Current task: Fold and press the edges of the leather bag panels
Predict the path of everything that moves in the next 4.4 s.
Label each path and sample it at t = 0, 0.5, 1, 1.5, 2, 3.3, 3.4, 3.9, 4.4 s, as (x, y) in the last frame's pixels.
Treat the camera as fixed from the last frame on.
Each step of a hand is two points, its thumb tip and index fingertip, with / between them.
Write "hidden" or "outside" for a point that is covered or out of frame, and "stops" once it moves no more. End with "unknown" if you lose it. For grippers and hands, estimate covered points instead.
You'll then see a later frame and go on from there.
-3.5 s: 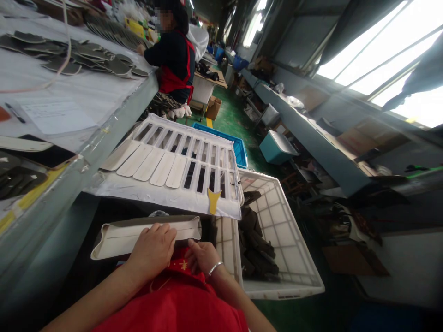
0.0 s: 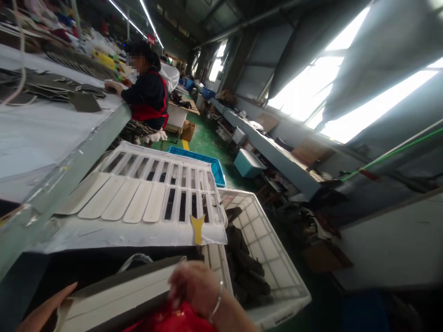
olive leather bag with white base panel: (121, 297) (151, 279) (141, 290) (143, 280) (145, 271) (144, 277) stops
yellow forked plastic tool: (198, 229) (199, 223) (195, 219) (203, 264) (191, 255) (193, 244) (192, 244) (192, 245) (189, 246)
right hand: (183, 263)/(171, 284) (194, 234)/(202, 226) (195, 224)/(195, 226) (209, 258)/(217, 270) (180, 240)/(188, 250) (169, 245)/(180, 252) (168, 245)/(180, 252) stops

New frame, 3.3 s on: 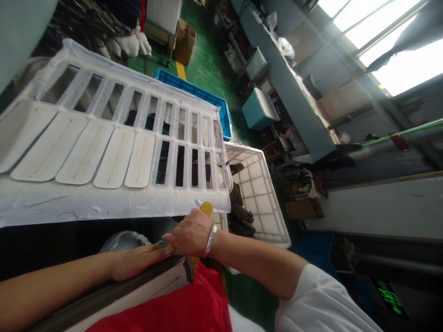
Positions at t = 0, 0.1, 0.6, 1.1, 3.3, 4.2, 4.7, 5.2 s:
olive leather bag with white base panel: (128, 290) (128, 291) (129, 292) (129, 294) (125, 330) (137, 325) (132, 324) (140, 319)
yellow forked plastic tool: (199, 232) (198, 233) (199, 233) (195, 234) hidden (216, 288) (212, 294) (215, 288)
left hand: (174, 248)/(181, 255) (174, 248)/(182, 250) (175, 249)/(183, 253) (178, 255)/(185, 256) (188, 270)/(190, 254) (202, 254)/(199, 262) (199, 252)/(197, 260) (199, 262)/(195, 256)

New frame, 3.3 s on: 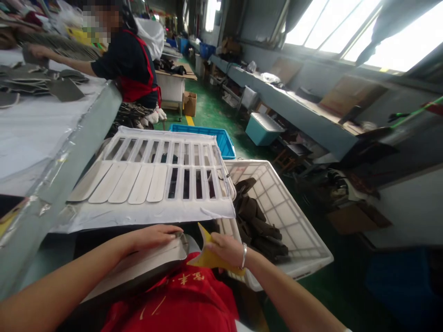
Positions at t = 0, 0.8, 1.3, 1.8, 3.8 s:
olive leather bag with white base panel: (135, 267) (142, 264) (139, 263) (144, 264) (134, 265)
left hand: (177, 236)/(183, 233) (188, 228)/(190, 240) (187, 228)/(190, 240) (187, 236)/(189, 238) (174, 234)/(179, 240)

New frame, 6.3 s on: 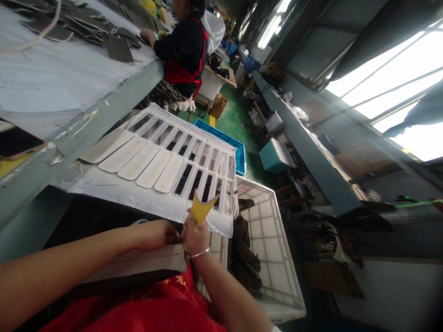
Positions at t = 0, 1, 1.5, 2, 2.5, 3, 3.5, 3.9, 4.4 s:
olive leather bag with white base panel: (132, 266) (130, 265) (133, 263) (124, 266) (114, 269) (117, 270) (118, 268) (123, 268) (121, 262)
yellow forked plastic tool: (200, 212) (196, 208) (194, 205) (206, 210) (213, 296) (201, 293) (198, 284) (197, 277) (195, 272)
left hand: (176, 239)/(176, 246) (176, 240)/(178, 248) (179, 234)/(183, 236) unknown

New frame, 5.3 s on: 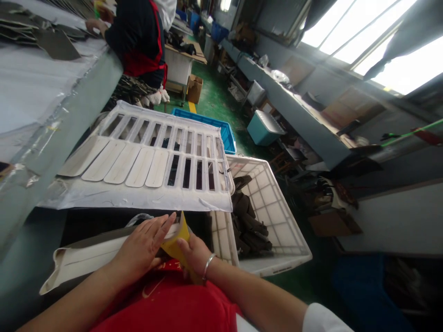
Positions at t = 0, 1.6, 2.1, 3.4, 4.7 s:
olive leather bag with white base panel: (107, 257) (120, 254) (124, 253) (123, 240) hidden
yellow forked plastic tool: (179, 245) hidden (119, 226) (78, 219) (120, 195)
left hand: (159, 251)/(175, 218) (153, 269)/(155, 231) (43, 261)/(72, 240) (50, 242)/(71, 265) (79, 223)/(91, 211)

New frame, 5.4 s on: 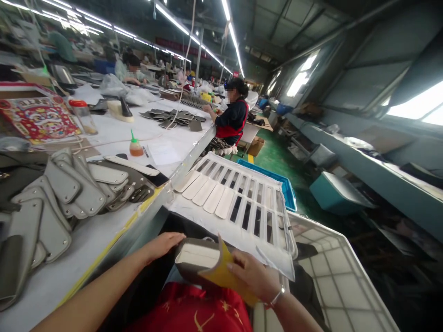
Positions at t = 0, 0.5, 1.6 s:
olive leather bag with white base panel: (199, 258) (219, 265) (221, 261)
yellow forked plastic tool: (227, 271) (202, 298) (174, 288)
right hand: (227, 264)/(231, 272) (204, 279)/(210, 292) (181, 271)/(172, 283)

